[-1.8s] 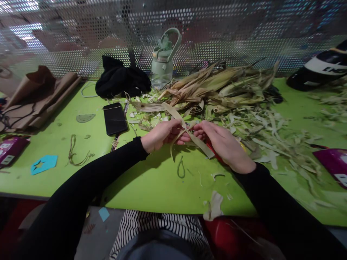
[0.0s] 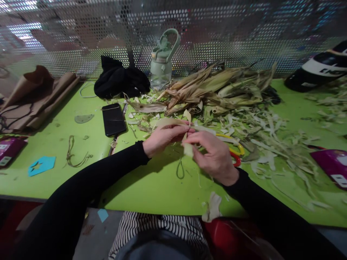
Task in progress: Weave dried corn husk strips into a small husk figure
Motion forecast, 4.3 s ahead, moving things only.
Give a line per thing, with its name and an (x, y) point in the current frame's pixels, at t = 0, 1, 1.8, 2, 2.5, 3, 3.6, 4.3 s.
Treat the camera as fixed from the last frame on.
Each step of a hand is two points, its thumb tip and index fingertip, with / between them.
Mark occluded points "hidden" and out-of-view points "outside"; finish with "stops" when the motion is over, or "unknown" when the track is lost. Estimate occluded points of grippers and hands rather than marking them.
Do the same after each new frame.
woven corn husk strip figure: (189, 129) (190, 132) (190, 127) (192, 127) (189, 133) (188, 132) (192, 142) (192, 148)
left hand: (189, 127)/(192, 124) (188, 137)/(188, 135) (190, 125)/(188, 128) (192, 126)/(190, 128) (189, 136)/(190, 138) (191, 128)/(188, 139) (194, 141)/(192, 147) (193, 150)/(186, 156)
right hand: (186, 143)/(183, 145) (191, 134)/(192, 136) (195, 128)/(208, 116) (196, 125)/(196, 127) (190, 134)/(186, 133) (189, 134)/(187, 133) (197, 126)/(188, 133) (191, 130)/(183, 124)

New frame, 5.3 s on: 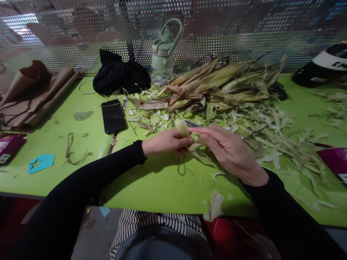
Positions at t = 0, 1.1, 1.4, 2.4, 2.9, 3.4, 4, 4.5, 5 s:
woven corn husk strip figure: (192, 141) (195, 138) (195, 135) (192, 124) (194, 124) (192, 124) (195, 128) (200, 133) (203, 138)
left hand: (194, 142)/(190, 150) (194, 142)/(197, 143) (193, 137)/(196, 138) (192, 130)/(193, 126) (192, 127)/(192, 122) (192, 127)/(190, 132) (201, 129)/(198, 130) (202, 139)/(191, 140) (207, 145)/(194, 149)
right hand: (199, 134)/(189, 134) (197, 139)/(195, 141) (198, 132)/(196, 133) (192, 135)/(193, 137) (182, 152)/(185, 159) (199, 126)/(205, 118) (199, 126)/(197, 123) (207, 121)/(205, 123) (205, 124)/(208, 131)

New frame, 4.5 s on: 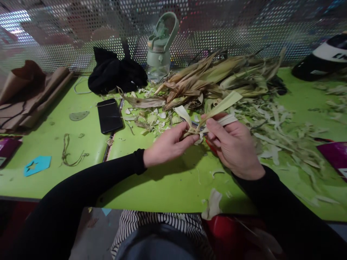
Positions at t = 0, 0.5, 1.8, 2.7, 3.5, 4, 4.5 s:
woven corn husk strip figure: (197, 130) (200, 136) (190, 131) (189, 126) (191, 128) (195, 139) (195, 145)
left hand: (199, 136)/(188, 138) (204, 143)/(191, 147) (196, 132)/(193, 138) (190, 127)/(196, 126) (190, 131)/(190, 138) (198, 145)/(199, 151) (195, 150)/(199, 153)
right hand: (204, 118)/(202, 120) (202, 121)/(205, 129) unknown

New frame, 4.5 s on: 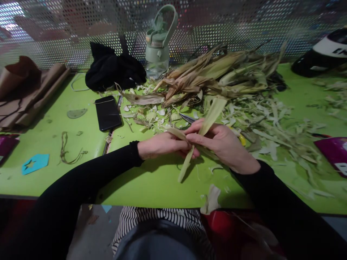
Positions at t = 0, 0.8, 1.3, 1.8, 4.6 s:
woven corn husk strip figure: (194, 142) (195, 131) (194, 133) (193, 130) (198, 132)
left hand: (194, 146)/(198, 149) (195, 136)/(196, 143) (192, 136)/(187, 141) (192, 137)/(188, 139) (203, 140)/(191, 145)
right hand: (185, 134)/(184, 133) (189, 127)/(191, 126) (190, 126)/(191, 130) (192, 124)/(194, 124) (199, 121)/(196, 125)

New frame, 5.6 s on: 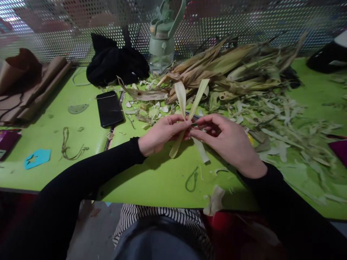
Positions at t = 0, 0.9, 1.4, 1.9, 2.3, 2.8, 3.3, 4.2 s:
woven corn husk strip figure: (188, 125) (189, 126) (187, 122) (190, 125) (191, 125) (191, 126) (185, 130) (190, 139)
left hand: (193, 121)/(191, 124) (193, 128)/(192, 126) (191, 121)/(193, 126) (193, 123)/(195, 127) (193, 124)/(199, 124) (198, 129)/(198, 131) (189, 132)/(188, 130) (194, 147)/(193, 147)
right hand: (190, 129)/(195, 126) (195, 128)/(198, 137) (198, 124)/(201, 127) (191, 136)/(184, 133) (194, 129)/(192, 131) (194, 123)/(195, 126) (190, 133)/(190, 133) (191, 138)/(188, 141)

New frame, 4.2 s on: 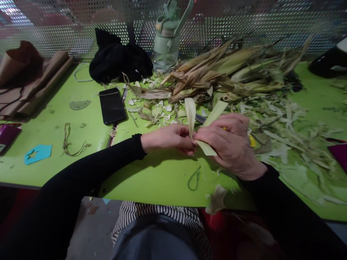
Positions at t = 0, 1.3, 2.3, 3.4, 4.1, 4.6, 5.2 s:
woven corn husk strip figure: (194, 139) (202, 129) (203, 126) (197, 132) (194, 131) (198, 133) (197, 134)
left hand: (198, 147)/(197, 146) (203, 132)/(205, 138) (203, 126)/(209, 134) (197, 132)/(200, 138) (194, 127)/(197, 134) (199, 135)/(202, 135) (198, 136)/(203, 134)
right hand: (195, 137)/(192, 140) (204, 121)/(206, 127) (197, 125)/(201, 123) (202, 130)/(193, 126) (198, 133)/(194, 133) (202, 133)/(201, 136) (204, 131)/(204, 133)

